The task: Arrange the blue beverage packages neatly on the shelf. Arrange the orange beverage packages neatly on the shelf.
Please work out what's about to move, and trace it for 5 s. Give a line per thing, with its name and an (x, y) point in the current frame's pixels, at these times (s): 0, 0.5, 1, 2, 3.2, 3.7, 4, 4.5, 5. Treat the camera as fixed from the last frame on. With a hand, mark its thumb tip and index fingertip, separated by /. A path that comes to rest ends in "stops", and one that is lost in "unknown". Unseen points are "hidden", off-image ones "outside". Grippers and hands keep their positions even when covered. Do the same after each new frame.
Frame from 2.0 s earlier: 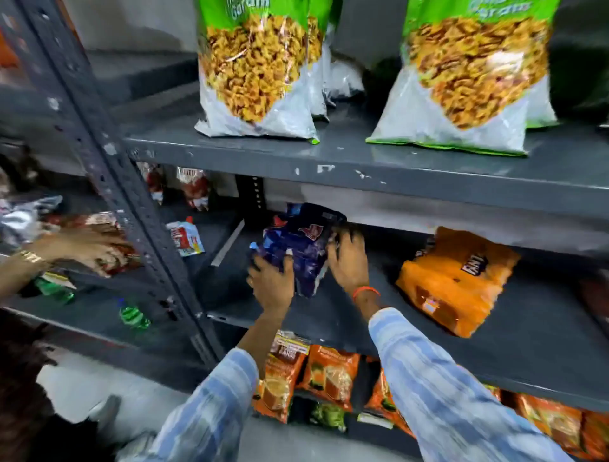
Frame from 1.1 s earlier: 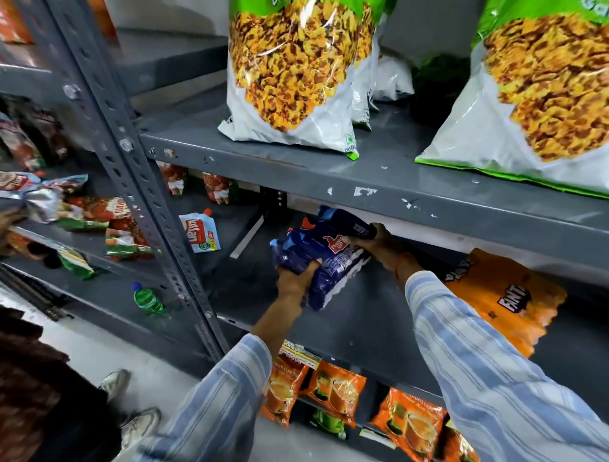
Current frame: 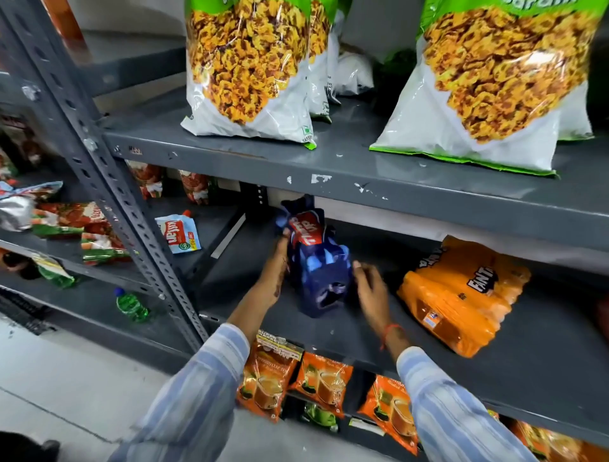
blue Thums Up bottle pack: (318, 257) (307, 249) (292, 256) (261, 284) (212, 270) stops
orange Fanta bottle pack: (463, 293) (463, 293) (463, 293) (463, 293) (519, 318) (497, 310) (482, 301) (470, 308) (466, 309)
left hand: (297, 233)/(299, 238) (313, 268)/(265, 244) (247, 259)/(242, 252) (267, 274)/(228, 248) (502, 345)/(450, 278) (538, 332)/(453, 291) (536, 309)/(473, 279) (455, 314)/(424, 258) (463, 307)/(418, 280)
right hand: (355, 264)/(350, 267) (327, 292)/(319, 281) (334, 237)/(324, 241) (320, 270)/(333, 251) (568, 327)/(574, 310) (570, 304)/(537, 302) (515, 334)/(502, 323) (512, 335)/(502, 318) (534, 301)/(517, 286)

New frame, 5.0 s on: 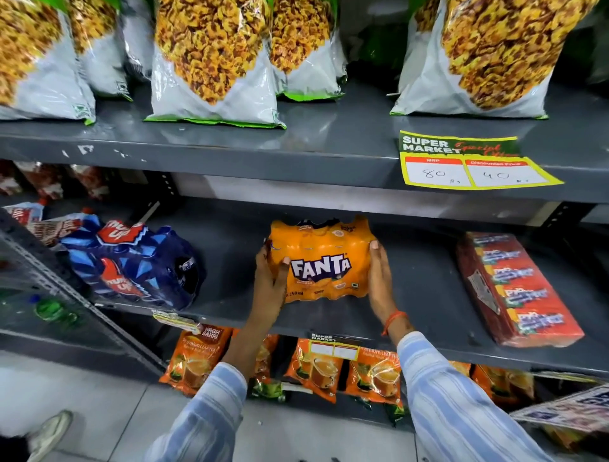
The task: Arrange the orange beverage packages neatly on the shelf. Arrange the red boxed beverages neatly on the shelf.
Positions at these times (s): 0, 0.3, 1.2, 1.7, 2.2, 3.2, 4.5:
orange Fanta bottle pack: (320, 260) (318, 270) (313, 283) (308, 282) stops
red shrink-wrapped juice box pack: (517, 290) (517, 290) (517, 290) (513, 287) (536, 277) (542, 285) (559, 296)
left hand: (293, 255)/(276, 241) (271, 269)/(266, 259) (302, 287)/(262, 259) (494, 316)/(468, 306) (567, 317)/(516, 290) (532, 299)/(497, 270) (547, 313)/(497, 267)
right hand: (371, 244)/(368, 235) (365, 275)/(370, 259) (371, 284)/(378, 267) (525, 301)/(545, 285) (566, 305)/(559, 296) (603, 290)/outside outside

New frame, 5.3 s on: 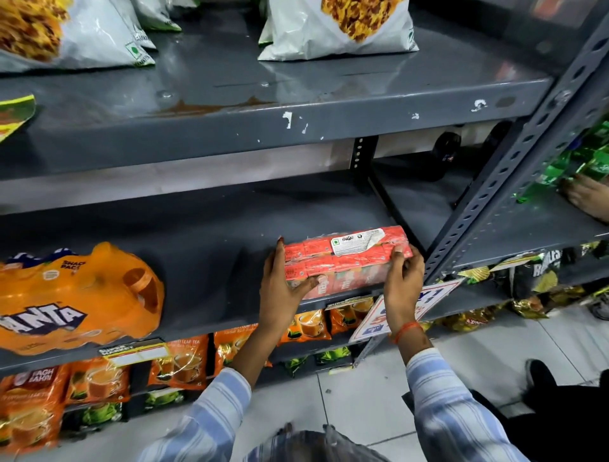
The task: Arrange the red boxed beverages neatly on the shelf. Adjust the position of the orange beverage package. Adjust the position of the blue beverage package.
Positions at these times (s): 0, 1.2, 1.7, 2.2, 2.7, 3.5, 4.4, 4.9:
orange Fanta bottle pack: (65, 301) (65, 301) (65, 301) (65, 301) (67, 303) (55, 304) outside outside
red shrink-wrapped juice box pack: (344, 261) (351, 256) (308, 260) (302, 258) (340, 261) stops
left hand: (318, 278)/(281, 239) (288, 290)/(276, 253) (234, 300)/(224, 260) (232, 293)/(198, 240) (13, 304)/outside (15, 318)/outside outside outside
right hand: (398, 247)/(400, 244) (394, 255)/(393, 248) (344, 262)/(347, 255) (309, 266)/(342, 248) (83, 297)/(119, 249) (68, 273)/(122, 240) outside outside

